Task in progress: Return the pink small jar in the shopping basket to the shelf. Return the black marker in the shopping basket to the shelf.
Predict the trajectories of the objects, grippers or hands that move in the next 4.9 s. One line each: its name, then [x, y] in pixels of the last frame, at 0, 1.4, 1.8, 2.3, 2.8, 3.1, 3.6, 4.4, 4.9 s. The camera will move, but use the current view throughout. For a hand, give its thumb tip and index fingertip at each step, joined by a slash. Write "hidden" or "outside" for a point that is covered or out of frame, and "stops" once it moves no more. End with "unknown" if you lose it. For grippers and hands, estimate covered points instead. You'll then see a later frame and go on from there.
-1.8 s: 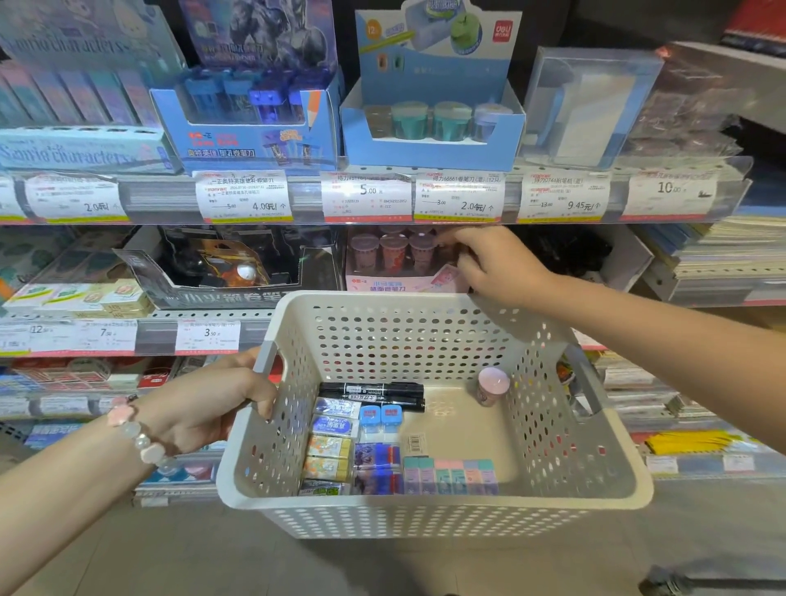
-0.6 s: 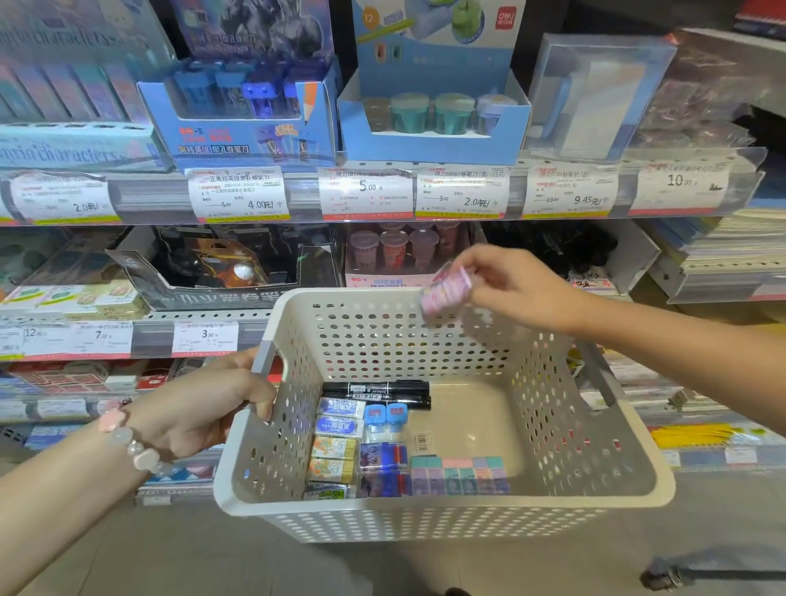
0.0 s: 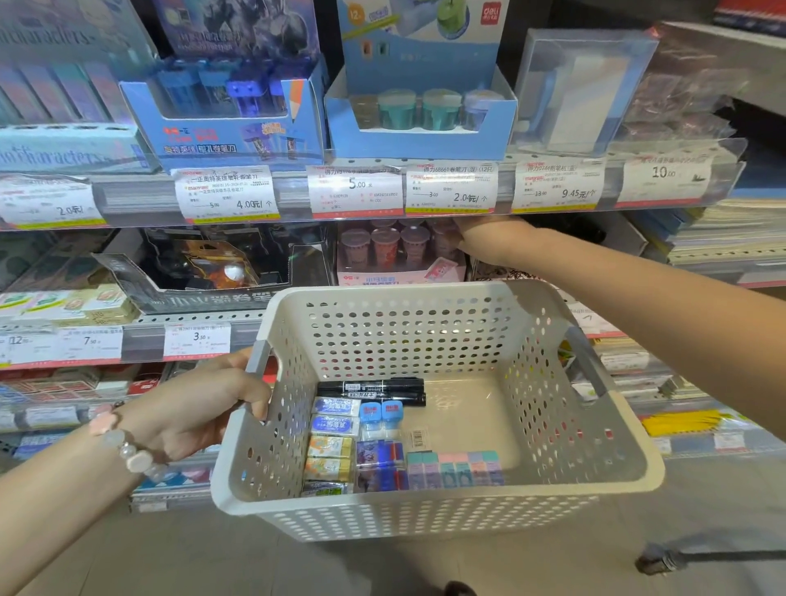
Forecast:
white perforated shopping basket: [435, 406] [412, 411] [410, 414] [442, 413] [534, 401] [568, 400] [582, 401] [569, 401] [553, 402]
black markers: [372, 391] [372, 391] [372, 391] [372, 391] [372, 391] [442, 383] [465, 383] [510, 346] [552, 255]
left hand: [255, 424]/[298, 388] [232, 426]/[283, 378] [231, 419]/[285, 381] [267, 426]/[311, 377] [374, 423]/[396, 385] [415, 417]/[425, 376] [424, 415]/[437, 374] [413, 419]/[421, 372] [401, 418]/[418, 378]
right hand: [454, 234]/[449, 226] [455, 236]/[453, 229] [454, 242]/[443, 234] [452, 307]/[447, 309] [478, 391]/[471, 382] [498, 388]/[494, 384] [507, 385]/[515, 388] [558, 358]/[571, 358] [554, 241]/[550, 245]

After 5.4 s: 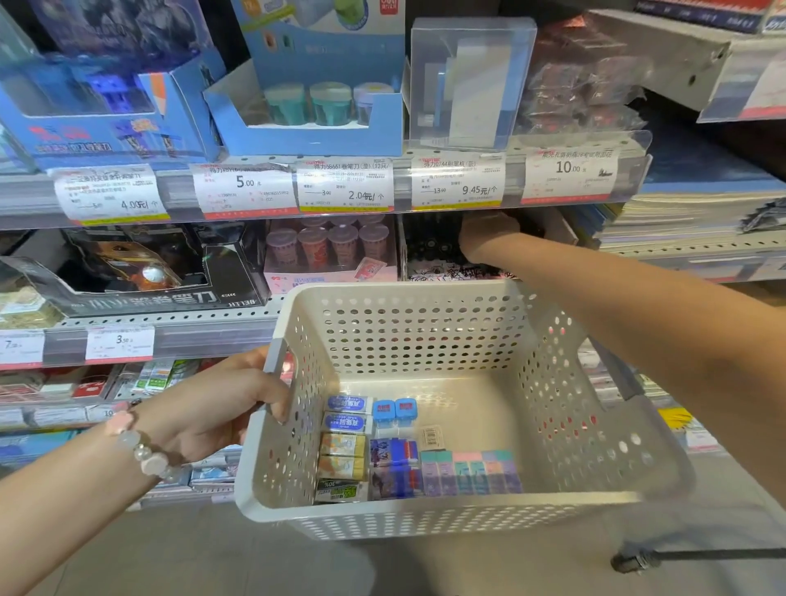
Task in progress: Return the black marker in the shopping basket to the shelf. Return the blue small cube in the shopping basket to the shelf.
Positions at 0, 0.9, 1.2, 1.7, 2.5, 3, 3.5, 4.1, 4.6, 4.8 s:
white perforated shopping basket: [447, 406] [447, 402] [442, 405] [395, 421] [280, 428] [85, 401] outside [14, 346] outside outside
small blue cube: [405, 410] [405, 410] [405, 410] [405, 410] [330, 388] [155, 235] [108, 85] [88, 89] outside outside
left hand: [282, 421]/[321, 377] [273, 426]/[315, 381] [261, 424]/[303, 381] [201, 430]/[260, 383] outside/[109, 398] outside outside outside outside outside
right hand: [467, 236]/[474, 225] [463, 231]/[476, 232] [458, 220]/[471, 225] [358, 388]/[390, 388] [285, 409]/[296, 402] [12, 259]/[57, 252] [26, 77]/[71, 64] [76, 98]/[112, 81] [73, 60]/[79, 57] outside

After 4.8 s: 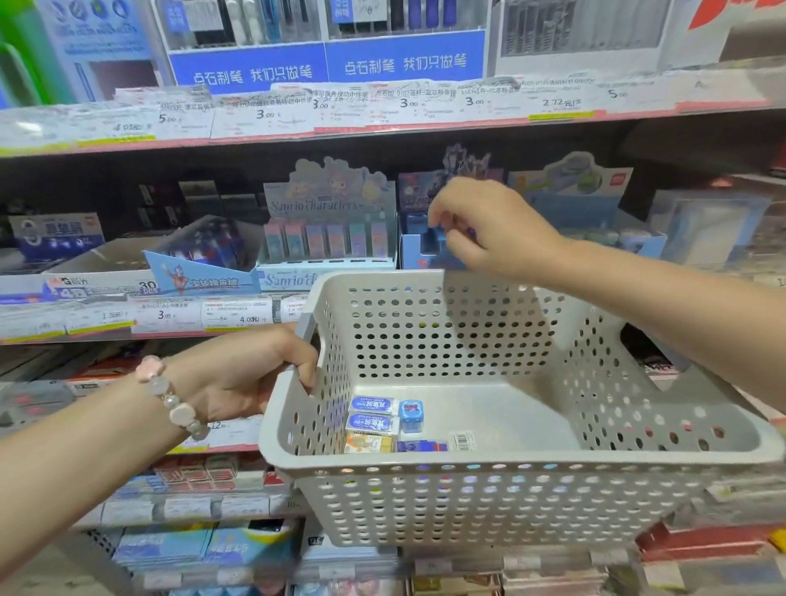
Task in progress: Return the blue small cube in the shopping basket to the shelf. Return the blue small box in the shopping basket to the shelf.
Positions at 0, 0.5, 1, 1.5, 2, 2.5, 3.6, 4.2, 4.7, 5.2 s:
white perforated shopping basket: [497, 403] [512, 410] [510, 419] [512, 424] [507, 421] [519, 426] [227, 571] outside outside outside
small blue cube: [410, 414] [418, 414] [436, 279] [423, 228] [426, 242] [423, 228] hidden hidden hidden hidden
small blue-and-white boxes: [372, 414] [372, 414] [372, 414] [372, 414] [372, 414] [372, 414] [190, 518] outside outside [9, 239]
left hand: [304, 392]/[342, 378] [318, 397]/[356, 373] [315, 413]/[355, 380] [314, 413]/[361, 379] [314, 413]/[356, 380] [317, 431]/[364, 388] outside/[45, 538] outside outside outside
right hand: [454, 226]/[434, 221] [421, 436]/[419, 404] [437, 286]/[428, 264] [420, 236]/[414, 214] [435, 232]/[418, 229] [445, 224]/[419, 207] [183, 562]/[189, 516] outside outside outside/[26, 246]

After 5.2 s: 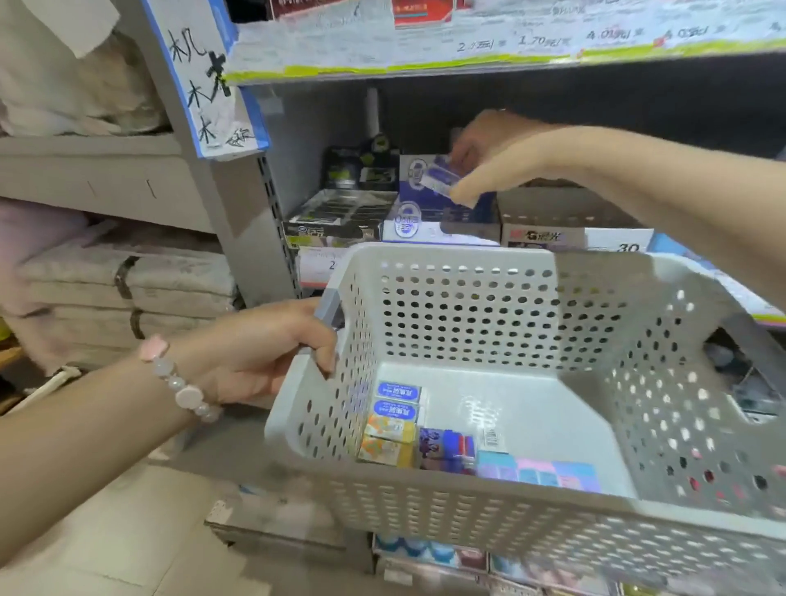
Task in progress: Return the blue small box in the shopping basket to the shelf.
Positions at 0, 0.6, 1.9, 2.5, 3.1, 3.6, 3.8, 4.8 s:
white perforated shopping basket: [528, 406] [485, 391] [490, 400] [492, 398] [492, 399] [494, 394] [492, 391] [481, 390]
small blue-and-white boxes: [442, 181] [422, 196] [393, 212] hidden hidden hidden hidden hidden
small blue-and-white boxes: [397, 401] [397, 401] [397, 401] [408, 391] [414, 325] [470, 186] [467, 197] hidden
left hand: [336, 378]/[387, 336] [320, 361]/[370, 328] [314, 364]/[370, 332] [325, 364]/[374, 328] [315, 363]/[376, 327] [313, 364]/[374, 329] [311, 363]/[373, 325] [316, 361]/[365, 327]
right hand: [451, 200]/[465, 190] [425, 212]/[425, 203] [401, 405]/[400, 376] [406, 415]/[414, 386] [413, 344]/[418, 324] [465, 203]/[477, 196] [466, 215]/[473, 198] [405, 224]/[430, 240]

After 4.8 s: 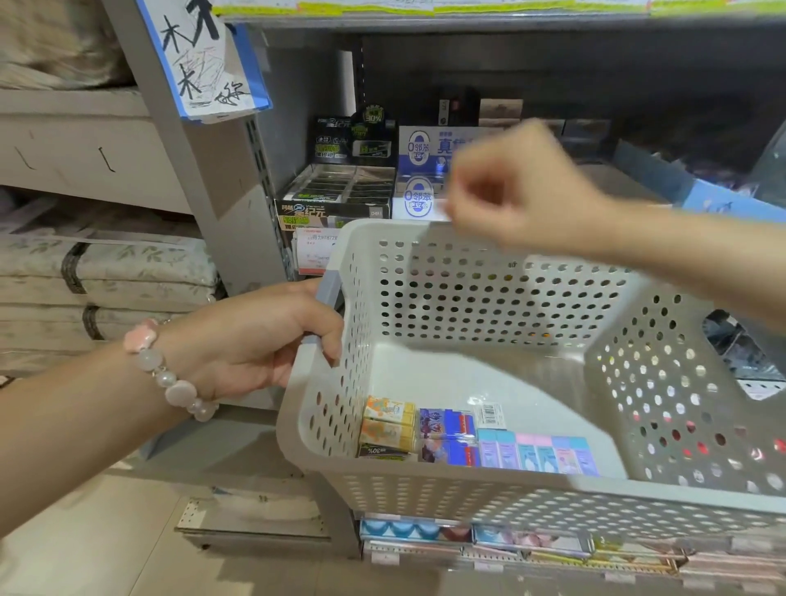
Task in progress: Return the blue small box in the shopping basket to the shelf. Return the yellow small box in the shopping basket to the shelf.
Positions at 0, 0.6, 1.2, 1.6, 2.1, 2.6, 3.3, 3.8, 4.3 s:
white perforated shopping basket: [526, 379] [531, 381] [548, 388] [550, 389] [559, 390] [554, 390] [549, 392] [576, 390] [607, 380]
small yellow boxes: [388, 423] [385, 419] [391, 424] [394, 425] [399, 417] [401, 405] [410, 381] [540, 198] [552, 171]
left hand: [337, 358]/[390, 317] [343, 372]/[387, 322] [352, 367]/[404, 323] [357, 371]/[416, 331] [360, 373]/[411, 330] [360, 377]/[408, 332] [350, 387]/[410, 342] [370, 378]/[427, 343] [409, 377]/[450, 327]
right hand: [439, 200]/[466, 218] [392, 441]/[381, 390] [401, 444]/[411, 403] [405, 450]/[402, 403] [412, 436]/[392, 388] [416, 425]/[387, 385] [416, 375]/[388, 363] [542, 197]/[522, 175] [551, 175]/[526, 170]

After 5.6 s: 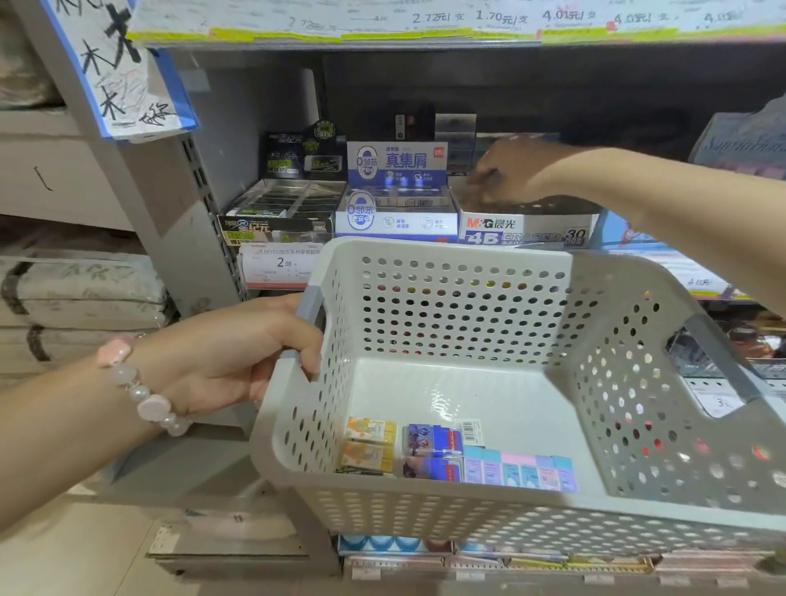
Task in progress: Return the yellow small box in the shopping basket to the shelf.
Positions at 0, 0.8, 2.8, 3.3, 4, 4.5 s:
white perforated shopping basket: [506, 396] [503, 390] [522, 383] [523, 383] [515, 383] [497, 391]
small yellow boxes: [367, 444] [374, 439] hidden hidden [510, 199] hidden
left hand: [310, 390]/[364, 345] [314, 378]/[366, 340] [323, 383]/[383, 337] [325, 382]/[386, 339] [322, 395]/[379, 345] [302, 394]/[360, 343]
right hand: [471, 189]/[465, 185] [363, 455]/[377, 404] unknown

